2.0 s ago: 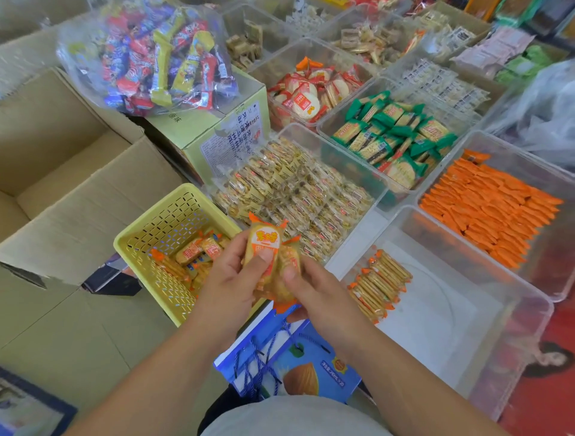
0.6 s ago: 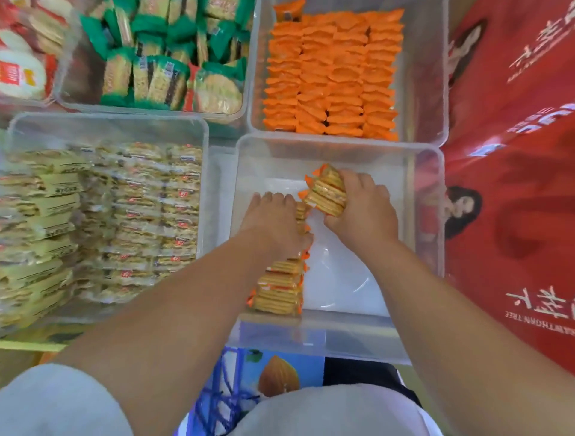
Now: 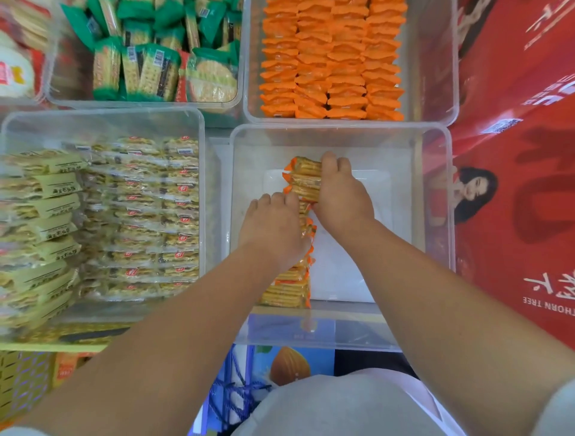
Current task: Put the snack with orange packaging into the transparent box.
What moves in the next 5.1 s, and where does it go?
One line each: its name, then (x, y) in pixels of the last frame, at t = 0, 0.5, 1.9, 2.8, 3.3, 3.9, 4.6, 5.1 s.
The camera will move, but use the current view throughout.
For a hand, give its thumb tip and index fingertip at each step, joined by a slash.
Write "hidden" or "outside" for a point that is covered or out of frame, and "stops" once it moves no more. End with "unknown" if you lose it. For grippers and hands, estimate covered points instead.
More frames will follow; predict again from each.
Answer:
bunch of orange-wrapped biscuit packets: (308, 180) (314, 180) (284, 179) (284, 184) stops
left hand: (311, 228)/(289, 201) (280, 249)/(242, 192) (278, 248)/(246, 196) (263, 291)/(226, 245) (262, 318)/(220, 274) (266, 318)/(223, 272) (268, 319)/(220, 275) (260, 328)/(222, 278)
right hand: (323, 204)/(325, 163) (316, 193)/(342, 161) (255, 218)/(265, 171) (286, 257)/(308, 204) (263, 297)/(272, 237) (276, 248)/(275, 235) (264, 247)/(282, 200) (267, 244)/(284, 196)

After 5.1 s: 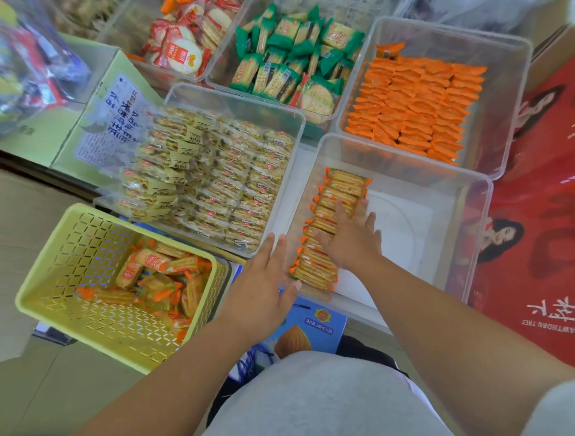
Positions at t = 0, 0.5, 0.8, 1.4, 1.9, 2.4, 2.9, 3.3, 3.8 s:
bunch of orange-wrapped biscuit packets: hidden hidden hidden (137, 291) (153, 291) (159, 291) (159, 289) (81, 304) (205, 332)
left hand: (298, 278)/(282, 232) (173, 299)/(158, 285) (143, 293)/(129, 266) (128, 302)/(151, 273) (149, 307)/(173, 270) (164, 308)/(182, 265) (152, 305)/(180, 263) (97, 321)/(125, 284) (226, 324)/(232, 311)
right hand: (314, 229)/(339, 198) (199, 307)/(194, 284) (181, 315)/(187, 306) (178, 313)/(188, 293) (186, 310)/(189, 287) (186, 309)/(191, 289) (183, 311)/(190, 292) (110, 317)/(146, 292) (261, 314)/(262, 301)

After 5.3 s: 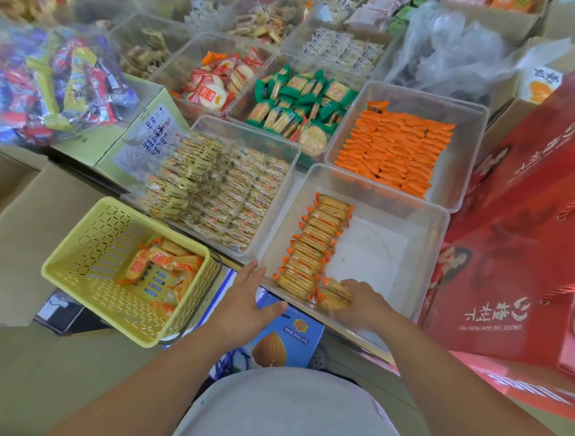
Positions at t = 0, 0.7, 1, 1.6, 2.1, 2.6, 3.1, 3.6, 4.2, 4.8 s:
bunch of orange-wrapped biscuit packets: hidden hidden hidden hidden hidden (156, 259) (170, 263) (183, 270) (181, 272) (180, 274)
left hand: (285, 301)/(264, 262) (283, 304)/(274, 272) (286, 306)/(278, 274) (270, 305)/(266, 274) (165, 268)/(164, 249) (159, 260)/(151, 239) (187, 249)/(175, 245) (191, 249)/(189, 260) (198, 256)/(190, 265) (190, 268)/(190, 270)
right hand: (331, 310)/(342, 280) (331, 308)/(337, 277) (318, 302)/(338, 272) (314, 297)/(337, 270) (291, 294)/(306, 281) (177, 302)/(180, 272) (181, 304)/(172, 282) (179, 301)/(175, 280) (182, 301)/(178, 281) (182, 302)/(183, 280)

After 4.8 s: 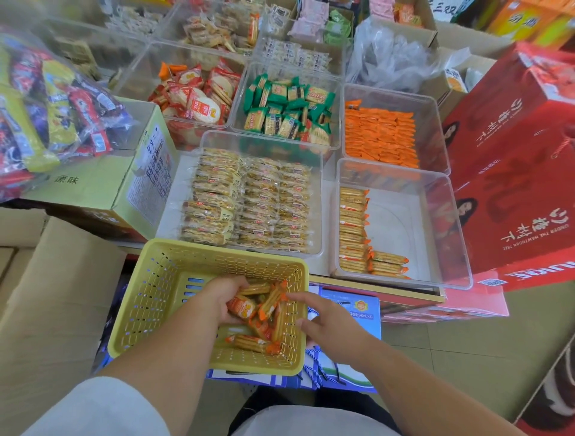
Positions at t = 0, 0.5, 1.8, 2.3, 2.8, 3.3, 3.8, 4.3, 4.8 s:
bunch of orange-wrapped biscuit packets: (243, 301) (231, 290) (368, 291) (374, 276) (368, 271) (377, 229) (374, 240) stops
left hand: (251, 291)/(250, 294) (227, 288)/(229, 269) (351, 257)/(354, 263) (384, 241)/(384, 251) (358, 248)/(357, 245) (370, 256)/(334, 245) (361, 255)/(334, 247) (365, 257)/(335, 249) (367, 258)/(336, 247)
right hand: (297, 317)/(286, 297) (294, 317)/(294, 270) (393, 294)/(360, 281) (403, 306)/(369, 234) (390, 294)/(371, 248) (389, 243)/(387, 215) (379, 242)/(376, 219) (372, 245)/(367, 225) (371, 252)/(372, 220)

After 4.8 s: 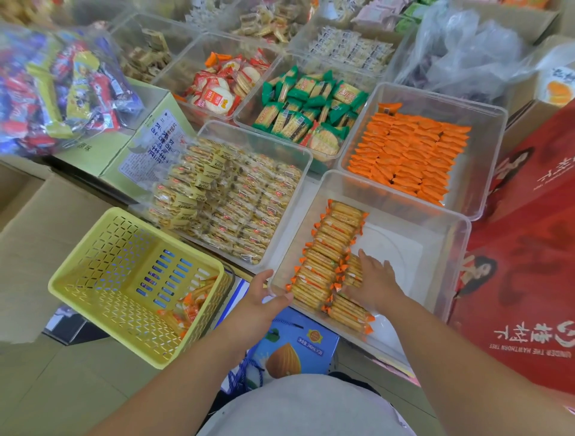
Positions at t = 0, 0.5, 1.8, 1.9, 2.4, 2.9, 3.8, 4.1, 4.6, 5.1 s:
bunch of orange-wrapped biscuit packets: hidden hidden (207, 309) (206, 310) (200, 309) (186, 318) (152, 313) (228, 328) (270, 324) (283, 292)
left hand: (291, 289)/(274, 265) (188, 286)/(189, 286) (215, 320)/(229, 286) (214, 321)/(233, 285) (203, 315)/(221, 290) (198, 332)/(211, 306) (163, 315)/(182, 276) (230, 321)/(231, 291) (264, 304)/(264, 282) (266, 278)/(288, 264)
right hand: (340, 284)/(362, 249) (301, 279)/(313, 254) (198, 331)/(200, 301) (200, 332)/(200, 302) (199, 331)/(200, 299) (199, 331)/(200, 298) (156, 300)/(184, 266) (225, 323)/(224, 294) (274, 329)/(277, 288) (276, 311)/(292, 264)

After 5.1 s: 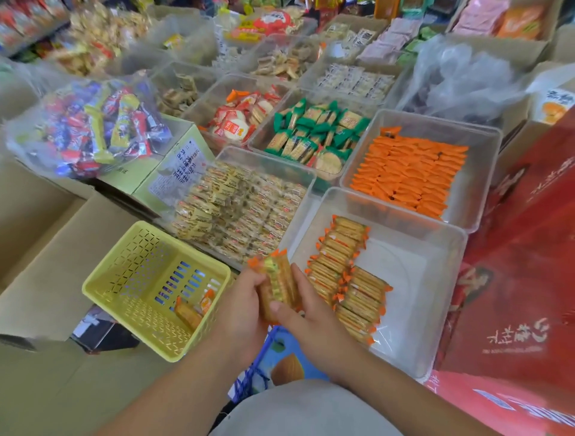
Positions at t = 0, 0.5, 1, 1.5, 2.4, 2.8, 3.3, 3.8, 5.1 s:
bunch of orange-wrapped biscuit packets: (277, 287) (325, 261) (383, 253) (375, 262) (369, 259) (376, 261) stops
pair of orange-wrapped biscuit packets: (195, 308) (195, 308) (195, 308) (195, 308) (195, 308) (195, 308) (202, 322) (195, 317) (230, 289)
left hand: (264, 277)/(285, 267) (305, 267)/(288, 245) (310, 290)/(282, 256) (307, 293)/(284, 257) (284, 299)/(280, 269) (186, 296)/(195, 284) (190, 327)/(215, 306) (186, 328)/(202, 302) (222, 279)/(239, 283)
right hand: (269, 303)/(283, 261) (307, 281)/(330, 245) (379, 269)/(388, 243) (364, 262)/(380, 248) (360, 266)/(376, 242) (255, 286)/(264, 263) (212, 324)/(207, 297) (212, 320)/(203, 294) (241, 289)/(235, 300)

